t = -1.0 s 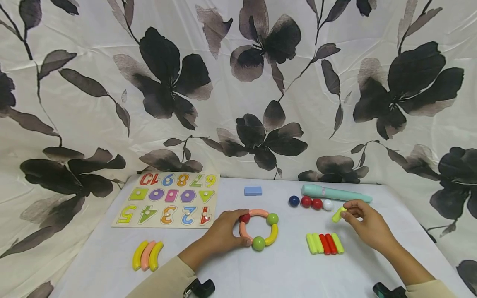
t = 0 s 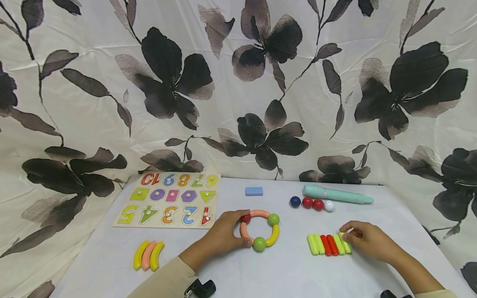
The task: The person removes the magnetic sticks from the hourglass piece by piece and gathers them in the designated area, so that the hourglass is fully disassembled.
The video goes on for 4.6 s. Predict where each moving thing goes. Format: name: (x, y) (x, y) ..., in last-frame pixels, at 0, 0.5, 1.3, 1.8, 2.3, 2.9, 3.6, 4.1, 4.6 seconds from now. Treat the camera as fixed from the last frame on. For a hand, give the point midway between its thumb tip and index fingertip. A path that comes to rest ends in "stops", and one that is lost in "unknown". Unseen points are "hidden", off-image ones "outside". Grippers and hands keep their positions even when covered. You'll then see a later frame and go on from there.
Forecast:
red magnetic ball: (246, 218) (246, 218) (245, 224) (246, 228) (241, 228) (234, 210) (233, 197) stops
curved pink magnetic stick: (259, 213) (259, 213) (258, 216) (255, 217) (254, 216) (253, 217) (253, 218) (253, 217) (250, 221)
green magnetic ball: (259, 244) (259, 244) (266, 248) (272, 244) (272, 242) (272, 243) (272, 243) (271, 243) (276, 243)
curved pink magnetic stick: (245, 233) (245, 233) (249, 241) (254, 244) (254, 243) (253, 244) (253, 244) (253, 244) (259, 249)
left hand: (245, 225) (245, 225) (240, 226) (240, 229) (236, 229) (230, 210) (229, 196) (229, 194) (236, 213)
right hand: (332, 234) (331, 233) (270, 232) (263, 231) (263, 229) (264, 232) stops

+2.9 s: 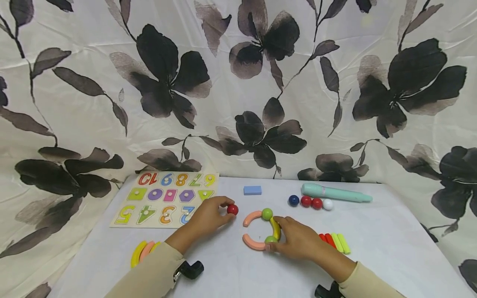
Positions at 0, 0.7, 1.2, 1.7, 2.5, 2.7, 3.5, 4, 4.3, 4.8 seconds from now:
red magnetic ball: (233, 209) (232, 196) stops
curved pink magnetic stick: (251, 216) (251, 217) (251, 216) (249, 220) (249, 233) (249, 233) (221, 239) (191, 241) (180, 248) (164, 254)
green magnetic ball: (267, 214) (267, 214) (267, 215) (264, 215) (259, 220) stops
green magnetic ball: (271, 242) (270, 242) (270, 242) (274, 242) (281, 241) stops
curved pink magnetic stick: (252, 243) (252, 243) (252, 243) (258, 248) (268, 256) stops
left hand: (228, 209) (227, 195) (227, 193) (234, 213) (247, 233) (247, 234) (218, 238) (190, 240) (179, 248) (166, 255)

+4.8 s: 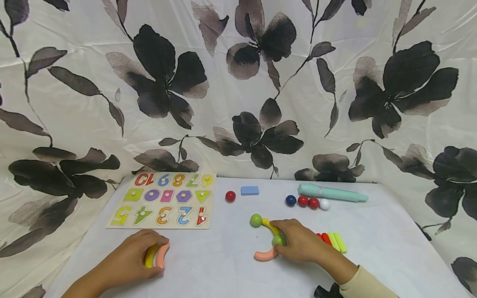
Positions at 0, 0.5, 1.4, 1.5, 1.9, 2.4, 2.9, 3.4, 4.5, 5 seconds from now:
green magnetic ball: (255, 220) (255, 220) (253, 223) (251, 226) (249, 232) (250, 232) (250, 233) (246, 232) (227, 205) (226, 204)
curved pink magnetic stick: (266, 256) (266, 256) (268, 258) (270, 259) (274, 261) stops
left hand: (163, 255) (159, 258) (200, 245) (208, 243) (235, 238) (250, 232) (250, 232) (245, 231) (222, 203) (221, 202)

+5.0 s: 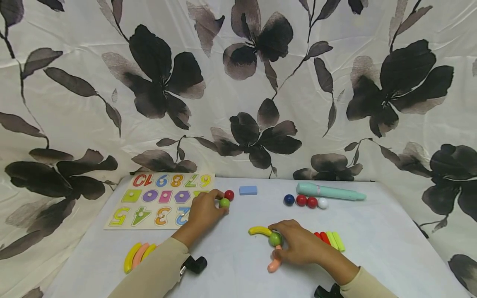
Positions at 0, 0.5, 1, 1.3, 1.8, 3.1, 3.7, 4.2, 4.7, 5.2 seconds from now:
curved yellow magnetic stick: (260, 230) (260, 229) (250, 246) (248, 252) (247, 253) (187, 251) (169, 256) (163, 259) stops
green magnetic ball: (275, 239) (275, 238) (266, 242) stops
curved pink magnetic stick: (276, 262) (277, 261) (281, 258) (282, 255) stops
left hand: (220, 203) (225, 206) (241, 239) (248, 253) (246, 254) (187, 252) (171, 257) (167, 260) (178, 255) (229, 245)

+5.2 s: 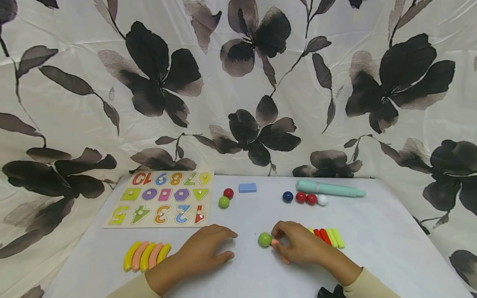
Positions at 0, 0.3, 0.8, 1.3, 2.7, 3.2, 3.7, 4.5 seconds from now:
green magnetic ball: (265, 239) (265, 239) (264, 240) (252, 219) (222, 208) stops
curved pink magnetic stick: (282, 251) (280, 250) (281, 252) (278, 251) (278, 252) (279, 252) (281, 255) (274, 260)
left hand: (228, 243) (251, 237) (258, 239) (246, 219) (215, 207) (223, 207) (270, 254) (269, 259)
right hand: (264, 240) (269, 246) (269, 249) (267, 251) (268, 251) (270, 243) (279, 231) (280, 233)

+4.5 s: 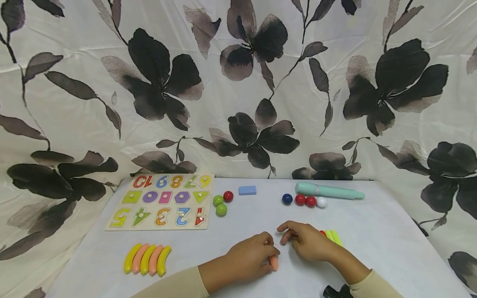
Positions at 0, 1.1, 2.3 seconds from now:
curved pink magnetic stick: (274, 262) (250, 256) hidden
left hand: (268, 261) (249, 255) unknown

